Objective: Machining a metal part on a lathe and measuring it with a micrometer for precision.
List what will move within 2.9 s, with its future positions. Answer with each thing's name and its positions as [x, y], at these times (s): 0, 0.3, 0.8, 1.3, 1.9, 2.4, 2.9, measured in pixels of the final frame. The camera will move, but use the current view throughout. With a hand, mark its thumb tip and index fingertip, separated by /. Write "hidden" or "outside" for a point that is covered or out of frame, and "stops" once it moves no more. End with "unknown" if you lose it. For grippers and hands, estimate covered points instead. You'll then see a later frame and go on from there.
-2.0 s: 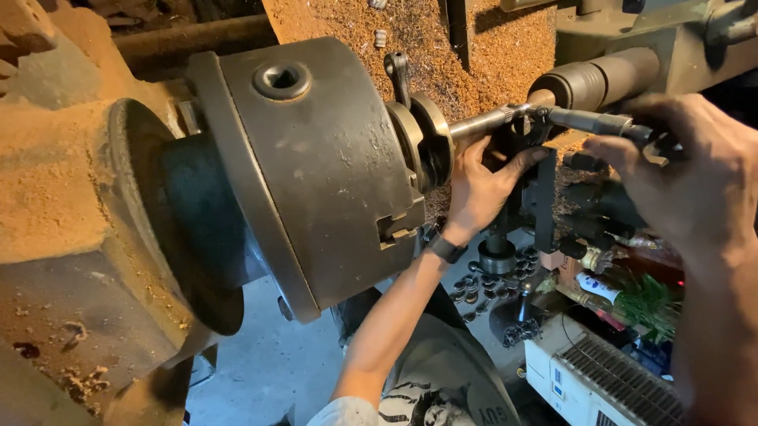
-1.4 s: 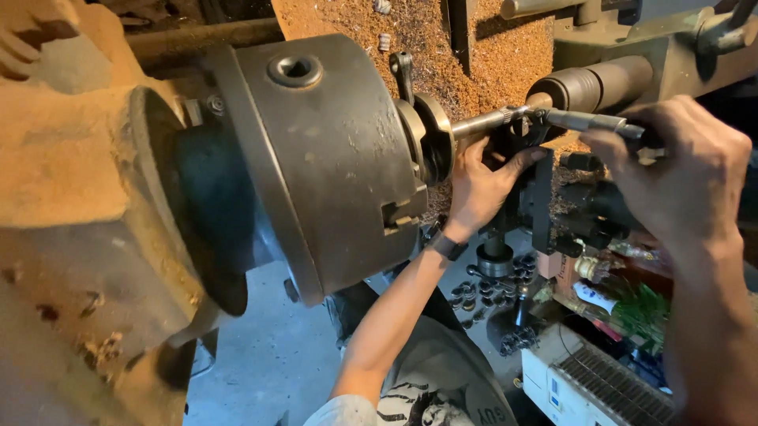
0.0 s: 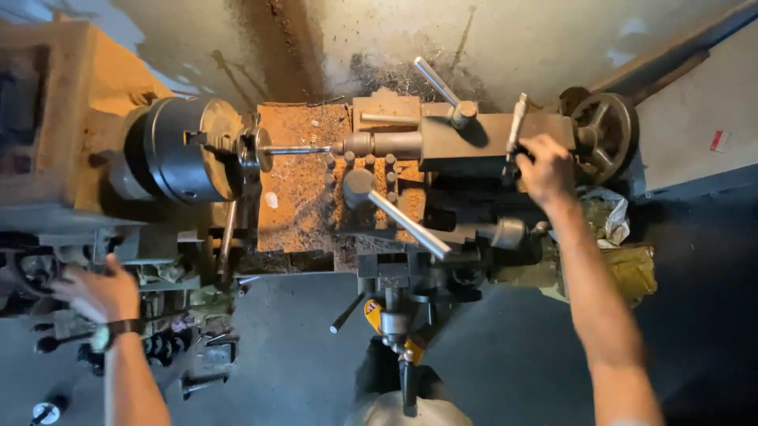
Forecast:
micrometer: [514, 140] [491, 127] stops
left hand: [113, 257]/[86, 266] [107, 259]/[107, 271] [223, 267]/[228, 285] [416, 328]/[386, 324] [407, 333]/[398, 322] [415, 328]/[387, 319] [449, 285]/[447, 299]
right hand: [519, 153]/[517, 143] [493, 134]/[493, 128] [534, 263]/[532, 266] [471, 270]/[464, 274] [474, 296]/[466, 287] [473, 292]/[472, 289] [464, 284]/[464, 278]

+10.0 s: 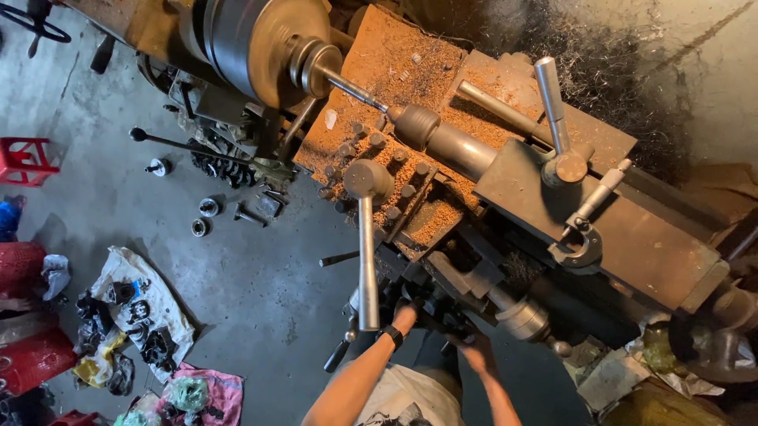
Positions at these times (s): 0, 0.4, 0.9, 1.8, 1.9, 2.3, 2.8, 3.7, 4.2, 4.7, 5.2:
left hand: [422, 298]/[417, 299] [423, 299]/[414, 300] [439, 312]/[426, 316] [426, 303]/[418, 301] [425, 302]/[418, 301] [423, 298]/[418, 298] [421, 290]/[413, 291] [430, 305]/[416, 304] [425, 306]/[417, 299] [419, 307]/[417, 298] [418, 313]/[418, 310]
right hand: [446, 335]/[456, 325] [444, 334]/[453, 330] [446, 336]/[456, 338] [435, 327]/[443, 325] [435, 329]/[445, 329] [446, 336]/[459, 330] [442, 337]/[449, 332] [440, 330]/[446, 326] [432, 327]/[444, 321] [425, 317]/[440, 315] [437, 311]/[441, 310]

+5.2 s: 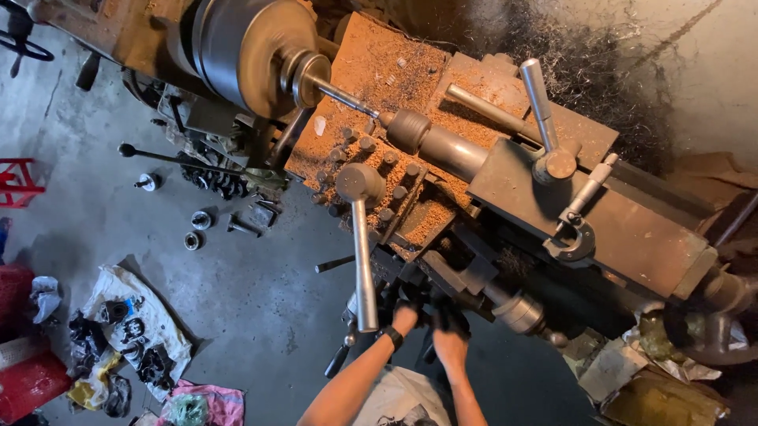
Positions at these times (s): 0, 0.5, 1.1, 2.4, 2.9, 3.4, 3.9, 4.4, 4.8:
left hand: [416, 314]/[417, 311] [440, 334]/[434, 328] [432, 331]/[417, 324] [451, 324]/[451, 309] [458, 331]/[460, 311] [463, 339]/[462, 314] [451, 339]/[446, 313] [428, 328]/[406, 323] [428, 331]/[410, 322]
right hand: [435, 312]/[440, 310] [460, 316]/[463, 307] [462, 314]/[465, 304] [463, 317]/[459, 315] [463, 321]/[459, 323] [461, 318]/[459, 318] [461, 318]/[459, 315] stops

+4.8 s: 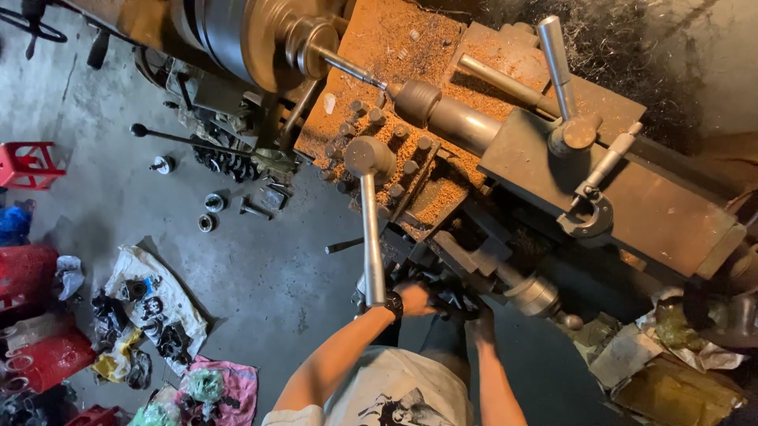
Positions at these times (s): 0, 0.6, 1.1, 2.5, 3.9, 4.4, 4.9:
black carriage handwheel: [448, 298] [452, 299] [452, 297] [446, 295] [436, 288] stops
left hand: [437, 313]/[419, 304] [440, 318]/[427, 308] [444, 319]/[435, 310] [462, 310]/[463, 304] [172, 94]/[158, 78] [208, 183]/[201, 170] [252, 239]/[257, 243]

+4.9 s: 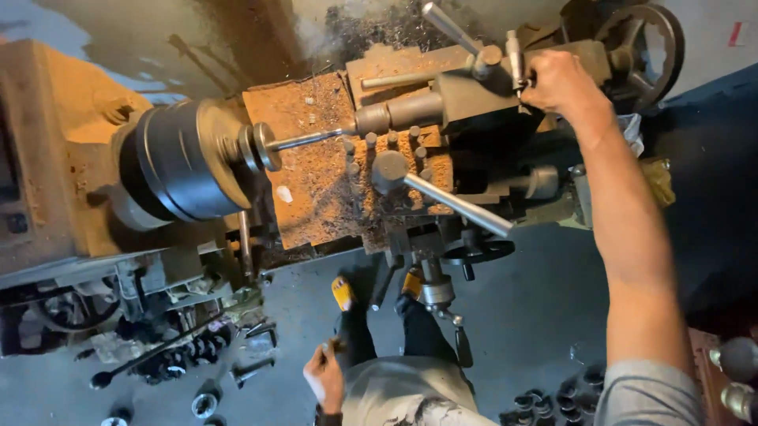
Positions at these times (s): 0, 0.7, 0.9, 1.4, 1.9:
micrometer: [519, 73] [386, 224] [347, 199] [329, 146] [341, 134]
left hand: [330, 342]/[337, 342] [309, 241]/[325, 225] [292, 208]/[309, 201] [303, 165]/[310, 145] [314, 151]/[324, 142]
right hand: [529, 93]/[536, 82] [344, 243]/[363, 213] [324, 187]/[336, 166] [302, 140]/[301, 123] [317, 125]/[319, 115]

